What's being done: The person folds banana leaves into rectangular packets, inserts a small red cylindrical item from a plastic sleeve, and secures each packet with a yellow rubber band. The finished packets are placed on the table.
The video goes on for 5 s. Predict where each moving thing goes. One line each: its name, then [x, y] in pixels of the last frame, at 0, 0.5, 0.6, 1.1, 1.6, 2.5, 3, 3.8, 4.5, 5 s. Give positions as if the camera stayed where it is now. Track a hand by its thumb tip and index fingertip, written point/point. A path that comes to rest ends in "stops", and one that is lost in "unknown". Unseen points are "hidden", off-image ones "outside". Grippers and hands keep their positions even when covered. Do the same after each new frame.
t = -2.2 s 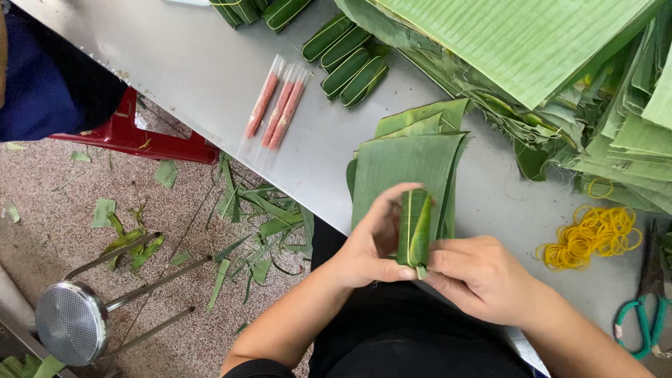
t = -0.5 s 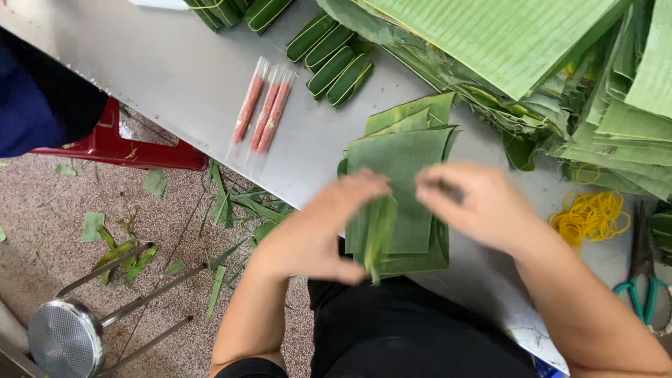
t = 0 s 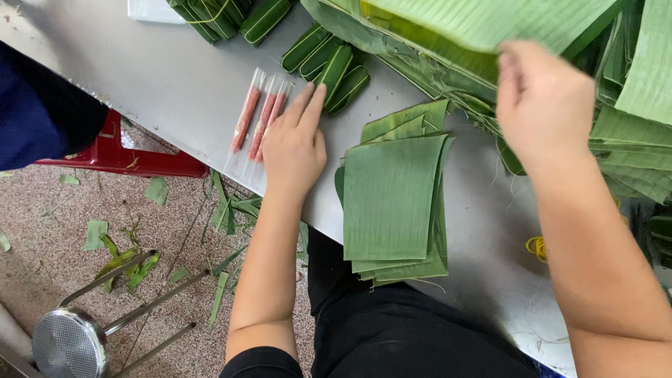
large banana leaf sheet: [488, 19] [416, 85] [408, 95] [444, 90] [395, 119] [513, 41] stops
torn banana leaf strip: hidden hidden hidden [246, 139] [290, 133] [406, 179] [386, 270] [390, 193] stops
red stick in plastic sleeve: [246, 118] [246, 118] [246, 118] [246, 118] [246, 118] [246, 118] [246, 118] [246, 118] [351, 217] [384, 220]
left hand: [313, 124]/[320, 81] [348, 151]/[359, 132] [337, 152]/[349, 138] [247, 140]/[269, 123] [336, 160]/[342, 144] [379, 228]/[388, 209] [399, 246]/[399, 239] [303, 174]/[294, 168] [362, 209]/[370, 195] [371, 224]/[362, 227]
right hand: [505, 67]/[503, 56] [398, 197]/[393, 175] [405, 193]/[393, 174] [454, 183]/[444, 212] [417, 186]/[402, 182] [439, 135]/[399, 124] [397, 248]/[409, 221] [389, 234]/[369, 218] [404, 230]/[398, 212] [418, 222]/[436, 228]

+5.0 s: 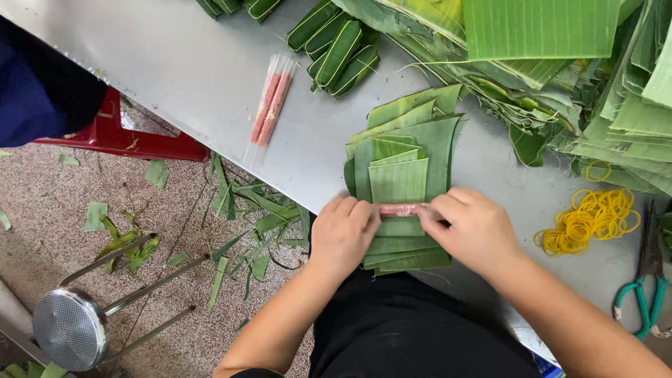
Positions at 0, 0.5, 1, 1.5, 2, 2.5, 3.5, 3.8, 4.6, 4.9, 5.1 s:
torn banana leaf strip: [398, 186] [400, 180] [399, 169] [398, 192] [402, 183] [397, 176] hidden hidden hidden hidden hidden
banana leaf wrapper packet: [433, 147] [433, 147] [433, 147] [433, 147] [408, 151] [405, 165] [388, 192] [385, 214] [406, 240] [419, 263] [425, 257]
left hand: [376, 215]/[367, 217] [395, 207]/[396, 192] [389, 194]/[386, 179] [390, 256]/[393, 243] [391, 210]/[395, 198] [393, 193]/[393, 176] [396, 212]/[389, 178] [400, 228]/[396, 200] [410, 286]/[406, 205] [417, 280]/[428, 231] [418, 271]/[434, 235]
right hand: [424, 214]/[443, 220] [415, 210]/[411, 193] [411, 196]/[409, 178] [420, 223]/[404, 199] [415, 224]/[411, 203] [407, 208]/[406, 191] [418, 207]/[419, 165] [411, 225]/[406, 187] [418, 270]/[405, 230] [416, 283]/[408, 250] [423, 268]/[409, 258]

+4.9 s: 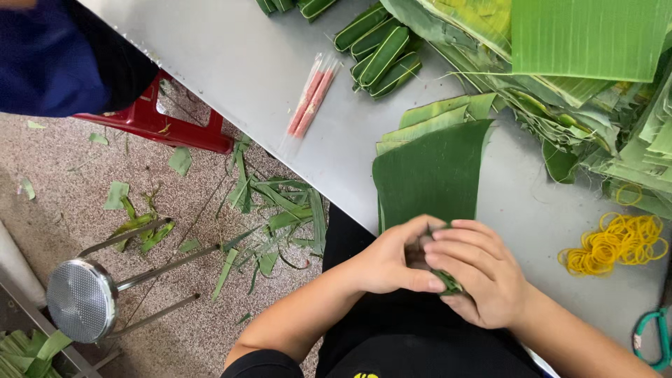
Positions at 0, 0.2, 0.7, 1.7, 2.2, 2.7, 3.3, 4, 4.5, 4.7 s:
banana leaf wrapper packet: [441, 268] [446, 263] [440, 244] [466, 273] [456, 269] [434, 247] [384, 192] [437, 230] [394, 205] [351, 61]
yellow rubber band: hidden hidden hidden hidden [510, 244] [441, 230] [421, 219] [434, 229] hidden hidden
left hand: [435, 285]/[448, 238] [436, 276]/[453, 244] [436, 291]/[436, 210] [459, 309]/[465, 234] [447, 316]/[453, 229] [424, 277]/[429, 212] [402, 227]/[389, 167] [445, 264]/[430, 185] [380, 233]/[397, 164] [330, 93]/[344, 22]
right hand: [436, 286]/[431, 253] [443, 273]/[430, 261] [475, 251]/[465, 216] [608, 206]/[623, 205] [530, 249]/[523, 241] [455, 261]/[450, 264] [469, 297]/[442, 274] [447, 264]/[429, 228] [437, 252]/[434, 231] [419, 250]/[421, 217]

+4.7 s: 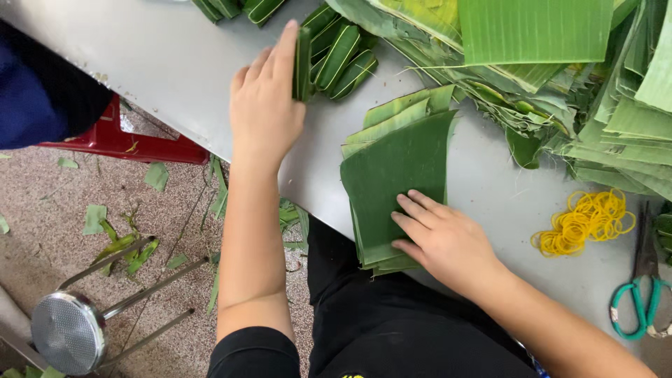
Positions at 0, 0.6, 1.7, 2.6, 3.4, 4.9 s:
large banana leaf sheet: [536, 31] [536, 31] [547, 18] [367, 133] [83, 230] [400, 185]
banana leaf wrapper packet: [302, 65] [320, 54] stops
banana leaf wrapper packet: [397, 178] [400, 165] [400, 202] hidden [360, 165] [360, 165]
left hand: [288, 99]/[288, 26] [268, 15]/outside [375, 201]/[354, 158] [306, 167]/[333, 144] [157, 219]/[148, 194] [260, 112]/[251, 110]
right hand: [397, 247]/[395, 214] [434, 223]/[433, 209] [513, 31]/[525, 13] [423, 239]/[422, 252] [385, 244]/[379, 226] [399, 245]/[376, 224]

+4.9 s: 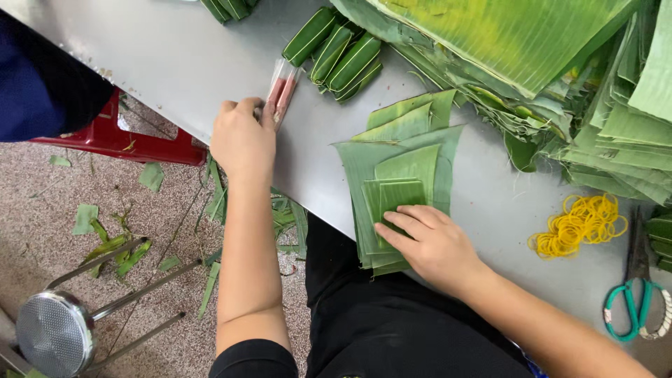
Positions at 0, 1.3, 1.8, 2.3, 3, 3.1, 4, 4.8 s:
red stick in plastic sleeve: [272, 102] [407, 223] hidden hidden hidden hidden hidden hidden
banana leaf wrapper packet: [362, 166] [362, 166] [362, 166] [362, 166] [392, 168] [389, 169] [394, 157] [400, 232]
left hand: [268, 110]/[260, 109] [393, 244]/[389, 223] [397, 227]/[395, 210] [393, 246]/[394, 230] [392, 227]/[398, 211] [394, 230]/[395, 214] [385, 178]/[381, 144] [403, 239]/[407, 222]
right hand: [401, 247]/[379, 224] [426, 245]/[421, 228] [418, 230]/[416, 210] [420, 209]/[411, 188] [416, 234]/[412, 215] [415, 229]/[412, 205] [405, 176]/[403, 148] [414, 281]/[407, 225]

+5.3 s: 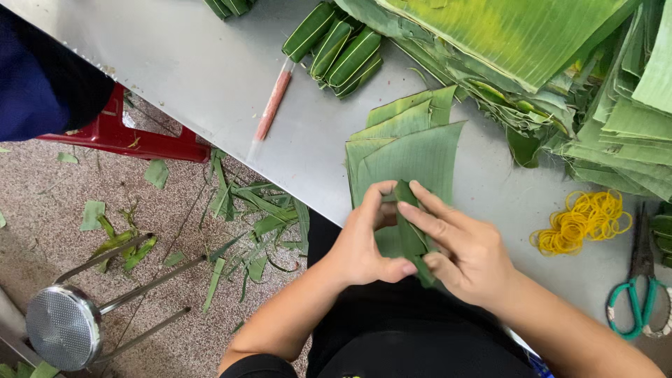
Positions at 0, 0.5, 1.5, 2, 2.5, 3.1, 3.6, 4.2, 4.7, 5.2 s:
banana leaf wrapper packet: [414, 231] [433, 260] [438, 245] [456, 273] [436, 253] [416, 261] [403, 208] [407, 236] [420, 225] [386, 218]
yellow rubber band: hidden hidden hidden hidden hidden [443, 224] [400, 216] [426, 208] [408, 225] [397, 208]
left hand: [415, 272]/[404, 188] [403, 258]/[429, 225] [412, 259]/[441, 221] [444, 299]/[445, 228] [434, 299]/[425, 206] [413, 317]/[424, 208] [403, 256]/[389, 171] [422, 256]/[383, 215] [428, 265]/[415, 176] [368, 256]/[386, 166]
right hand: [422, 256]/[410, 212] [414, 260]/[409, 250] [446, 244]/[431, 232] [456, 241]/[444, 226] [580, 218]/[592, 219] [448, 229]/[447, 229] [416, 260]/[420, 253] [438, 216]/[413, 181] [425, 247]/[414, 210] [447, 166]/[440, 161]

